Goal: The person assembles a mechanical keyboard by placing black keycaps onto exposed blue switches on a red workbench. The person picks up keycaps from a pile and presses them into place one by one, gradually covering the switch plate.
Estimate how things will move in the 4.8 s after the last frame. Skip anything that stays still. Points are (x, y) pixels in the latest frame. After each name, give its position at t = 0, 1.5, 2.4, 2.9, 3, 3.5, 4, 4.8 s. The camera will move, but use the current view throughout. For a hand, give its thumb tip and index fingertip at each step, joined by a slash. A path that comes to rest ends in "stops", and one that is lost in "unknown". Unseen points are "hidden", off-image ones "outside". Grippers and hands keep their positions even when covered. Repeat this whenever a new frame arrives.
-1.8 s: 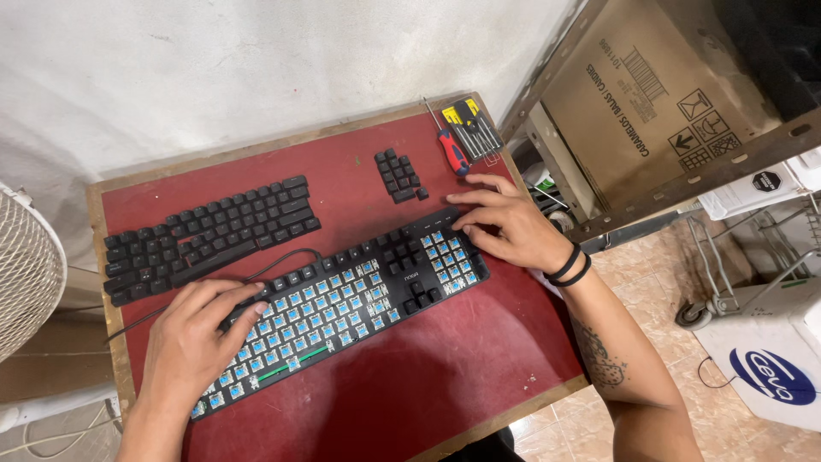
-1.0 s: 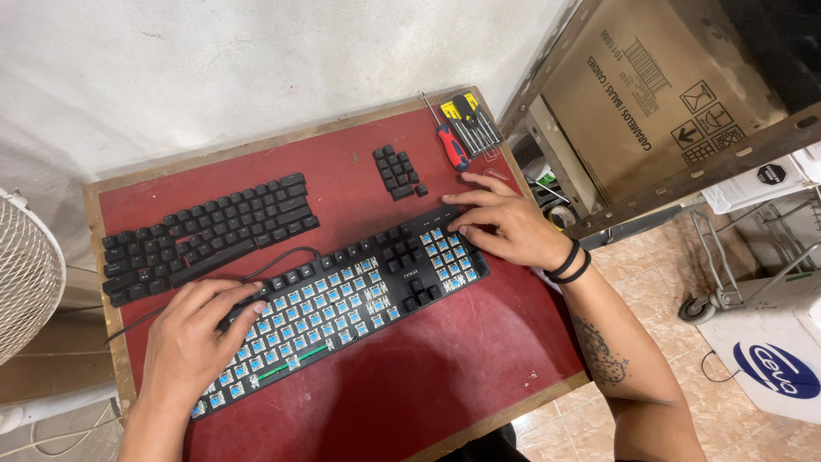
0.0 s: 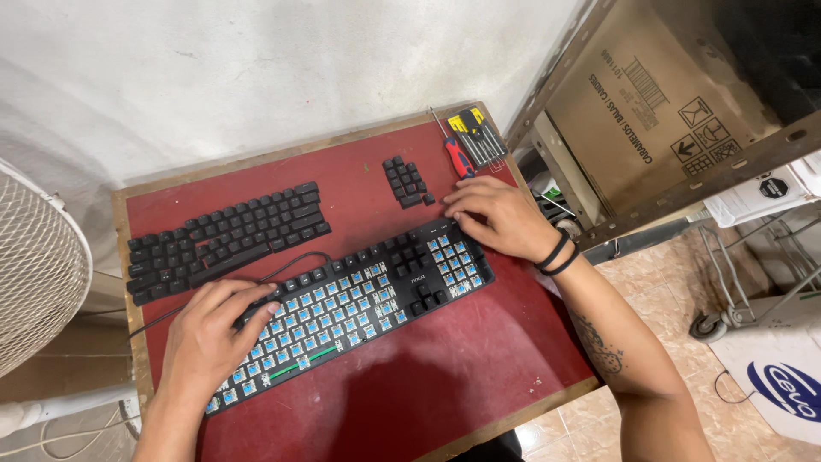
black keycap: (398, 160) (447, 231) (444, 240) stops
right hand: (457, 216)/(448, 215) (455, 235)/(451, 231) (461, 236)/(450, 234) (456, 243)/(446, 242) (455, 244)/(446, 241) (457, 245)/(446, 242) (456, 244)/(446, 241) (423, 170)/(405, 163)

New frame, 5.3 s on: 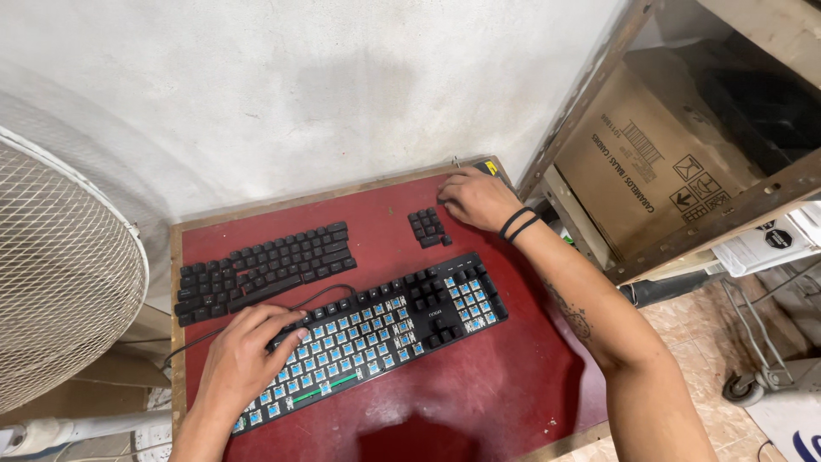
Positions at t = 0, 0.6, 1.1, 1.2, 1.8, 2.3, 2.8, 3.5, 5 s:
black keycap: (441, 201) (459, 242) (450, 277) stops
black keycap: (446, 240) (446, 240) (446, 240) (446, 240) (446, 240) (446, 240) (446, 240) (446, 240) (497, 298)
right hand: (447, 204)/(442, 198) (462, 246)/(460, 239) (457, 284)/(454, 276) (455, 284)/(452, 278) (464, 280)/(454, 278) (461, 283)/(453, 280) (463, 285)/(453, 282) (470, 277)/(461, 274) (501, 302)/(497, 295)

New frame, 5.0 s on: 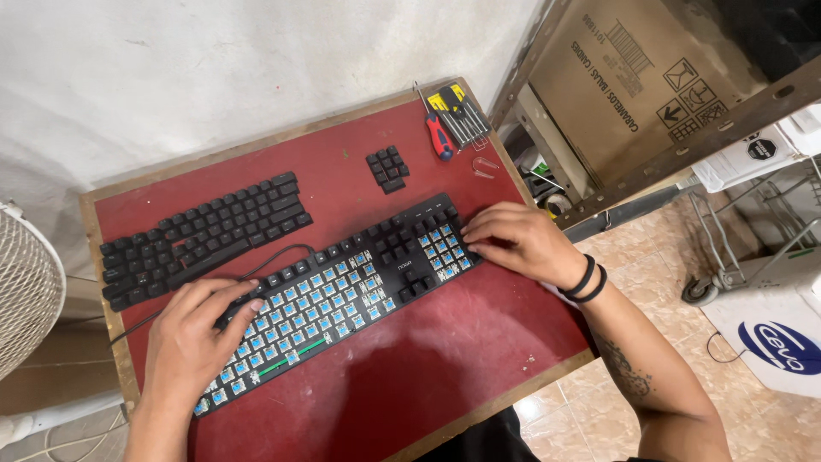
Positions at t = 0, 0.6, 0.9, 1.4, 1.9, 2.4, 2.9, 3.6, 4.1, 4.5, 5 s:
black keycap: (467, 245) (465, 264) stops
wide black keycap: (393, 185) (393, 185) (393, 185) (393, 185) (393, 185) (393, 185) (393, 185) (425, 184) (449, 263) (446, 270) (447, 272)
right hand: (472, 250)/(467, 242) (469, 273)/(467, 267) (484, 266)/(472, 264) (486, 264)/(474, 264) (485, 265)/(470, 268) (484, 259)/(470, 263) (415, 189)/(404, 185) (432, 186)/(429, 179) (455, 274)/(448, 264) (452, 279)/(454, 273) (462, 276)/(456, 269)

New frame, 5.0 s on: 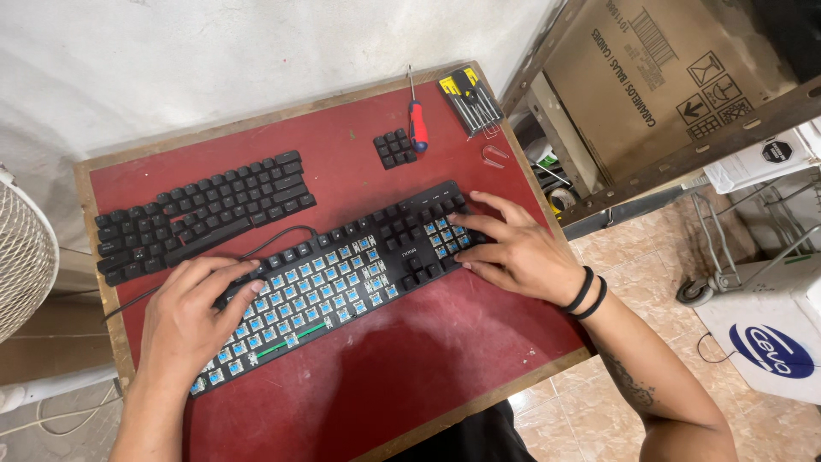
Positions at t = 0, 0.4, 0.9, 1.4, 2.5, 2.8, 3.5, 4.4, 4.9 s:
black keycap: (409, 155) (409, 155) (409, 155) (409, 155) (409, 155) (409, 155) (445, 165) (464, 241) (462, 244)
red-handled screwdriver: (418, 124) (418, 124) (418, 124) (418, 124) (453, 117) stops
right hand: (466, 267)/(460, 259) (469, 266)/(461, 263) (469, 267)/(461, 264) (454, 170)/(449, 157) (453, 153)/(447, 126) (441, 154)/(434, 147) (454, 171)/(455, 172) (476, 248)/(467, 240) (488, 253)/(468, 245)

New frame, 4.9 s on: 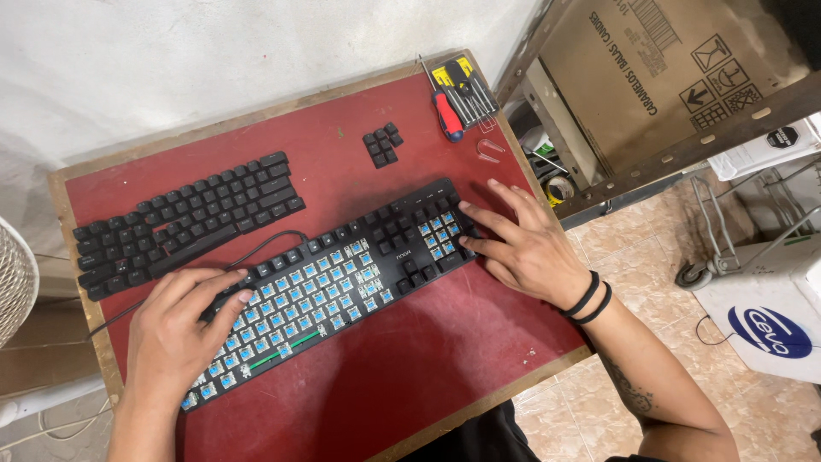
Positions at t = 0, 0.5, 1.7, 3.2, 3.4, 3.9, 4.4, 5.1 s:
black keycap: (390, 157) (390, 157) (390, 157) (448, 241) stops
right hand: (485, 249)/(463, 242) (491, 243)/(465, 245) (465, 186)/(444, 183) (455, 247)/(450, 237) (452, 253)/(448, 243) (460, 257)/(449, 249) (466, 250)/(452, 250) (468, 248)/(453, 249)

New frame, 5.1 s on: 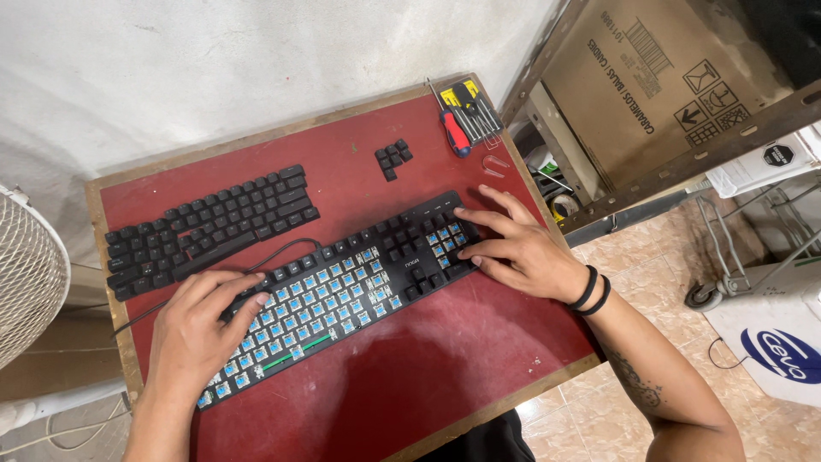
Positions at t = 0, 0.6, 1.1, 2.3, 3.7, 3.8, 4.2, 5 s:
black keycap: (390, 175) (390, 175) (390, 175) (447, 244) (442, 261) stops
right hand: (476, 258)/(461, 259) (473, 258)/(462, 259) (438, 194)/(427, 191) (455, 249)/(450, 241) (467, 260)/(449, 262) stops

